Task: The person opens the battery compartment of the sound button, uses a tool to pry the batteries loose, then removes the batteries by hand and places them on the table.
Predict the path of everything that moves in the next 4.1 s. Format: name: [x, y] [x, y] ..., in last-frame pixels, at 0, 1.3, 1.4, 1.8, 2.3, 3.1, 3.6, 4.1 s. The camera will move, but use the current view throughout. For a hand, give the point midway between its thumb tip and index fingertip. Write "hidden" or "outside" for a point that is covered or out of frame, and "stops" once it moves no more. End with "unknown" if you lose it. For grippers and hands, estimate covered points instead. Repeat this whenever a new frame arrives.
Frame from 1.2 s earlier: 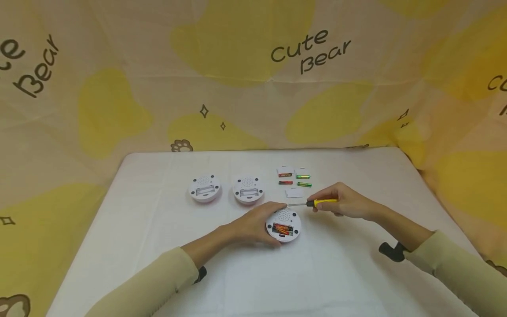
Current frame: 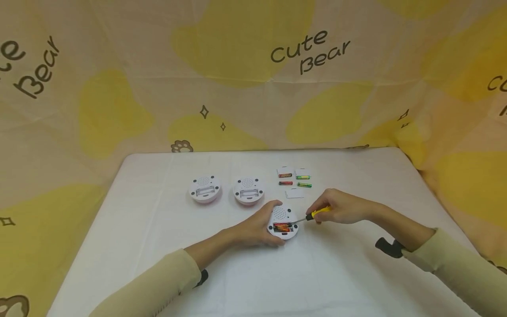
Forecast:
yellow-handled screwdriver: [311, 216] [313, 217] [313, 216] [313, 216] [313, 216] [315, 214] [323, 192] [336, 167]
right hand: [307, 218] [309, 219] [309, 219] [309, 219] [309, 218] [311, 217] [317, 194] [335, 168]

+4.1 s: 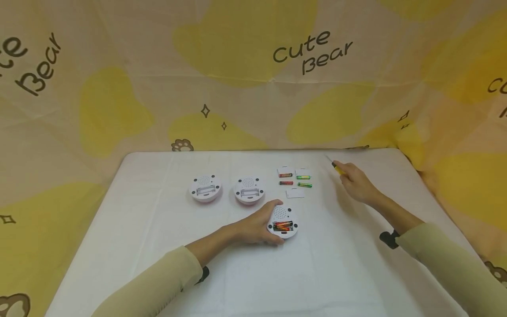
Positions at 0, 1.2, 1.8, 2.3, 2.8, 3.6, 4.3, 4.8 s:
red and black battery: [283, 224] [283, 224] [284, 224] [283, 223] [283, 223] [285, 223] [293, 205] [297, 199]
right hand: [336, 168] [334, 173] [305, 178] [283, 212] [282, 220] [284, 223] [292, 203] [295, 197]

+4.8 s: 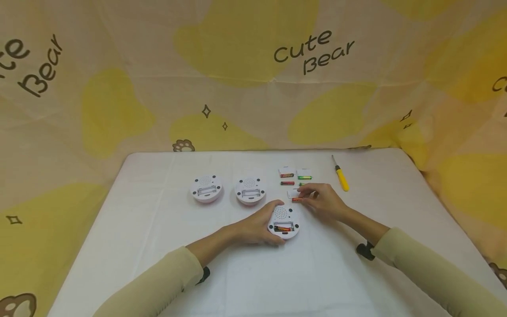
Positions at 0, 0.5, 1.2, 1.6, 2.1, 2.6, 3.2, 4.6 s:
white round sound button: [284, 223] [283, 223] [283, 223] [283, 223] [283, 223] [282, 219] [278, 199] [237, 162]
red and black battery: [284, 229] [283, 229] [282, 229] [282, 228] [285, 223] [298, 202] [299, 209] [301, 210]
left hand: [281, 221] [282, 221] [283, 224] [281, 221] [281, 223] [279, 219] [277, 198] [234, 157]
right hand: [296, 198] [297, 201] [277, 223] [276, 227] [279, 223] [294, 202] [293, 210] [311, 173]

